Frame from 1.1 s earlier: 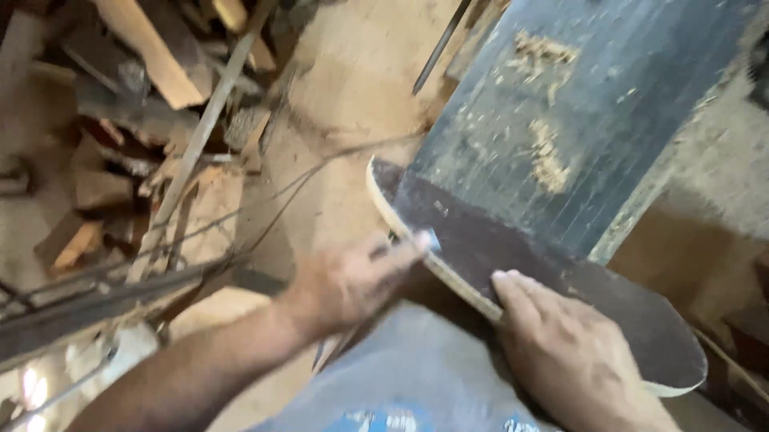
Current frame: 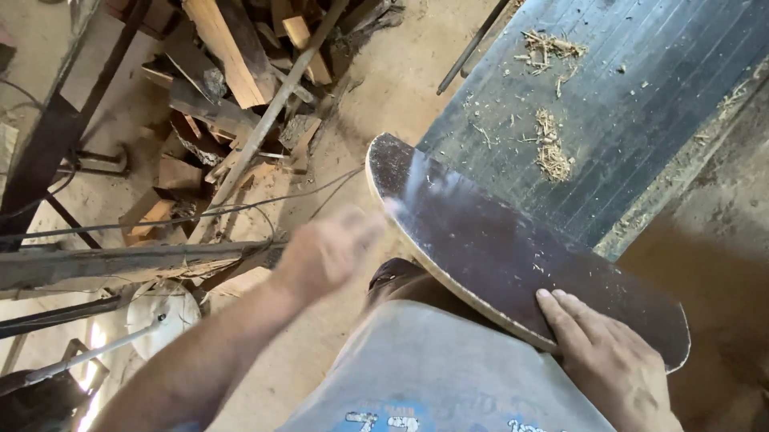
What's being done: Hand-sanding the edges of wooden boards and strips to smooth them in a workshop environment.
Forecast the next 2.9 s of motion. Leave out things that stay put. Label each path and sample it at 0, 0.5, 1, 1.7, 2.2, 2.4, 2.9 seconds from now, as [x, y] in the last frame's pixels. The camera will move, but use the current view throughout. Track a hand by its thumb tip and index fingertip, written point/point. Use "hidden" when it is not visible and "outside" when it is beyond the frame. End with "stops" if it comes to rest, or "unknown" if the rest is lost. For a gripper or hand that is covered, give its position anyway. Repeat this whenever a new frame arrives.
dark brown curved wooden board: [517, 258] [522, 255] [523, 257] [520, 255] [516, 247] [504, 216] [457, 178]
folded blue-grey sandpaper: [384, 211] [445, 275] [368, 206] [342, 188] [424, 252] [424, 241] [417, 208]
left hand: [380, 239]/[409, 223] [423, 289]/[456, 257] [355, 246]/[369, 243] [336, 214]/[349, 215] [411, 271]/[431, 221] [430, 247]/[430, 237] [410, 213]/[419, 200]
right hand: [561, 351]/[544, 291] [554, 338]/[540, 287] [537, 347]/[539, 287] [538, 345]/[539, 286] [556, 290]/[558, 269] [548, 258]/[525, 236] [425, 226]/[427, 219]

